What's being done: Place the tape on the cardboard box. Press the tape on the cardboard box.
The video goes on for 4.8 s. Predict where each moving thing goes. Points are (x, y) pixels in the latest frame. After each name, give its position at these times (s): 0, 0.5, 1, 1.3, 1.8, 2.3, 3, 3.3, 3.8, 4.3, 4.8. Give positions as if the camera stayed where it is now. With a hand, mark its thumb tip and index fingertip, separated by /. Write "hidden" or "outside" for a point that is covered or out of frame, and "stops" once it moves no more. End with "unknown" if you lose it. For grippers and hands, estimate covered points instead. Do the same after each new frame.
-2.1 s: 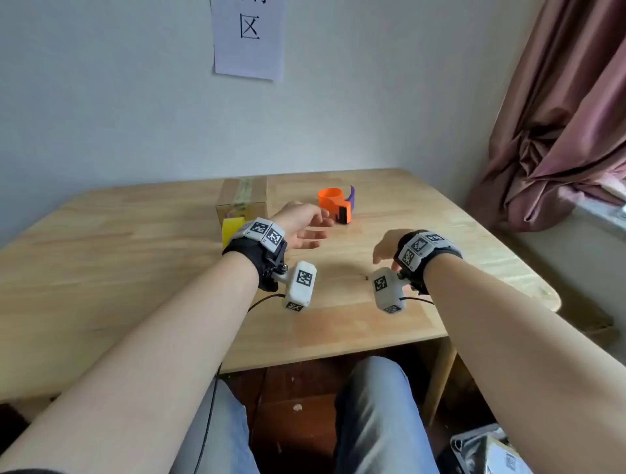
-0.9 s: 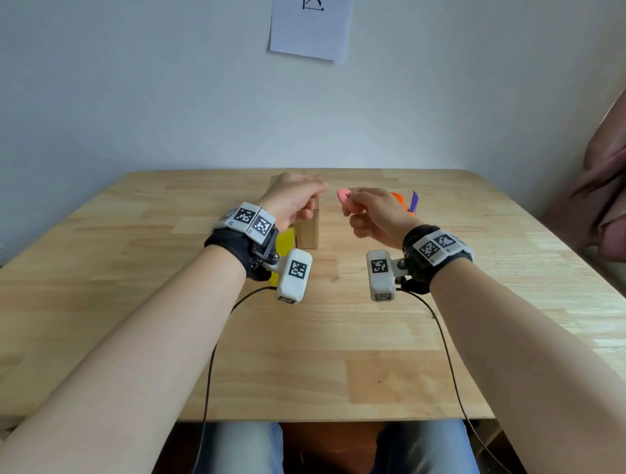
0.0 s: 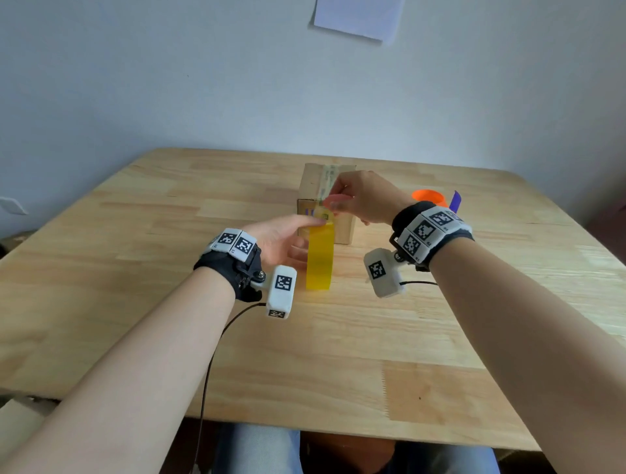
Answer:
yellow tape roll: (320, 255) (320, 254) (320, 254) (319, 254) (324, 258) (328, 260) (322, 266) (321, 266) (377, 251) (460, 280) (460, 277)
small pink cutter: (331, 203) (325, 208) (320, 209) (333, 212) (368, 240) (400, 267) stops
left hand: (330, 226)/(325, 238) (327, 225)/(326, 221) (329, 224)/(333, 223) (327, 228)/(326, 222) (330, 228)/(326, 222) (332, 226)/(328, 220) (326, 222)/(320, 225) (322, 220)/(320, 222) (324, 224)/(323, 230) (331, 230)/(328, 234) (328, 231)/(324, 236)
right hand: (331, 203)/(336, 202) (325, 213)/(325, 215) (328, 210)/(324, 212) (339, 214)/(340, 215) (397, 264)/(404, 267) (344, 211)/(346, 248) (323, 236)/(327, 258) (317, 235)/(324, 255) (355, 214)/(363, 229) (431, 258)/(452, 256) (395, 205)/(404, 211)

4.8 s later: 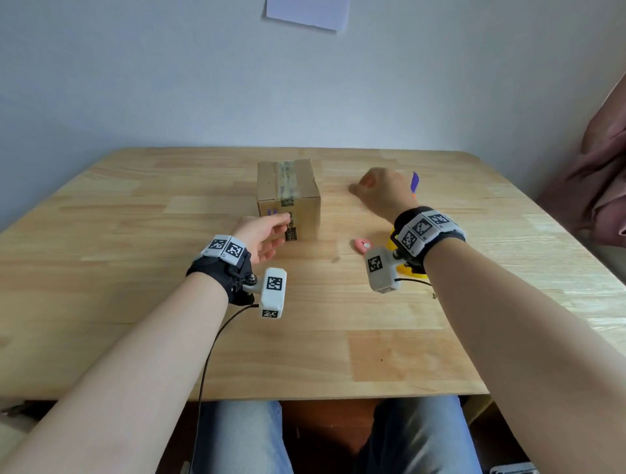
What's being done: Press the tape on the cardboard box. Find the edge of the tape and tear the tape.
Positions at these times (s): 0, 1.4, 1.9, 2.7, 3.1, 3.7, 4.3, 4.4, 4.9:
yellow tape roll: (403, 262) (403, 262) (403, 262) (403, 262) (403, 262) (423, 253) (328, 251) (322, 252) (322, 249)
left hand: (291, 216)/(289, 221) (283, 225)/(279, 233) (251, 200)/(251, 195) (273, 193)/(276, 188) (275, 188)/(270, 186) (350, 225)/(354, 219) (327, 233)/(328, 229) (322, 236)/(320, 230) (328, 231)/(320, 228)
right hand: (353, 187)/(362, 192) (275, 215)/(277, 188) (279, 225)/(278, 189) (290, 229)/(282, 187) (319, 206)/(308, 177) (396, 239)/(401, 216) (333, 217)/(334, 203) (325, 218)/(326, 206) (328, 222)/(323, 208)

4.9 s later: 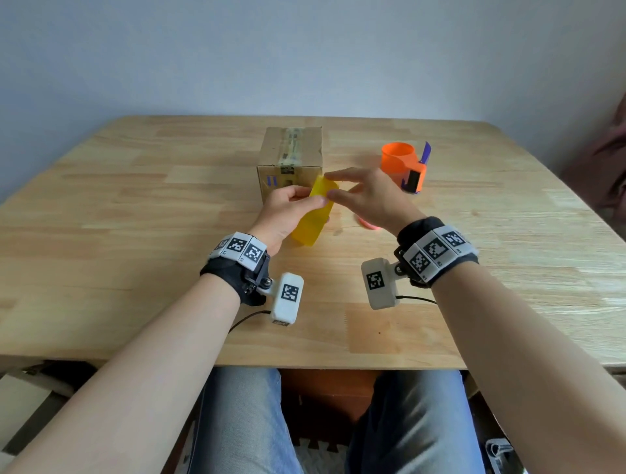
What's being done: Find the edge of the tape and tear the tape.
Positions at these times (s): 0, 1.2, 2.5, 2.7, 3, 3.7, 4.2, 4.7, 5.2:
left hand: (329, 200)/(321, 197) (341, 203)/(331, 206) (339, 210)/(328, 209) (338, 210)/(328, 208) (336, 210)/(328, 206) (329, 208)/(324, 206) (331, 209)/(324, 207) (328, 206)/(329, 207) (332, 204)/(330, 208)
right hand: (329, 190)/(324, 176) (333, 191)/(334, 188) (330, 193)/(331, 188) (330, 194)/(331, 190) (329, 194)/(331, 193) (329, 190)/(330, 187) (328, 187)/(330, 188) (333, 189)/(333, 191) (336, 184)/(334, 185)

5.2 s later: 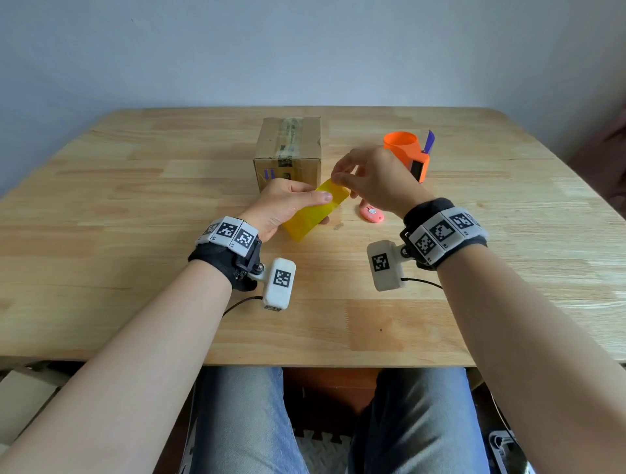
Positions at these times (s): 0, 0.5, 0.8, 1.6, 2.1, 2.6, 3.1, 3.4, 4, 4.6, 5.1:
yellow tape roll: (315, 211) (319, 212) (318, 211) (318, 212) (328, 214) (326, 213) (327, 219) stops
left hand: (331, 197)/(329, 202) (331, 187)/(330, 173) (330, 187)/(341, 172) (326, 183)/(328, 174) (330, 188)/(333, 178) (339, 184)/(337, 167) (336, 177)/(330, 174) (326, 166)/(331, 171) (341, 173)/(337, 171) (328, 160)/(336, 166) (332, 169)/(332, 165)
right hand: (335, 176)/(334, 178) (345, 173)/(343, 178) (337, 183)/(342, 179) (337, 176)/(339, 179) (353, 173)/(353, 180) (352, 161)/(351, 167) (348, 168)/(343, 164) (346, 163)/(332, 156) (344, 168)/(328, 122) (340, 175)/(342, 175) (331, 171)/(330, 180)

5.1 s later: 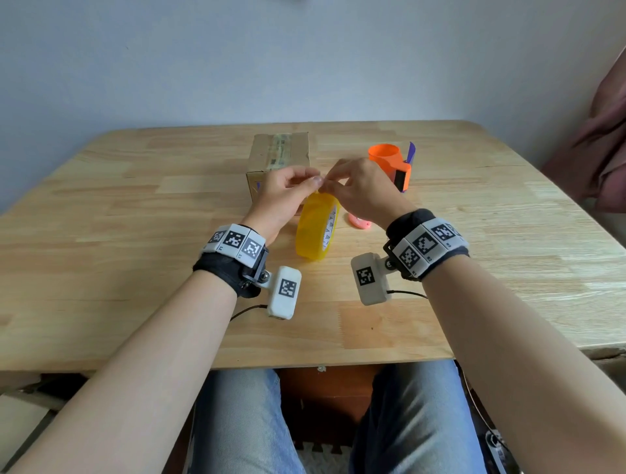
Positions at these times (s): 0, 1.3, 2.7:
yellow tape roll: (317, 226) (348, 201) (419, 201)
left hand: (320, 179)/(320, 175) (345, 212)/(336, 190) (259, 164)/(269, 148)
right hand: (319, 181)/(318, 190) (338, 186)/(345, 193) (360, 226)/(355, 224)

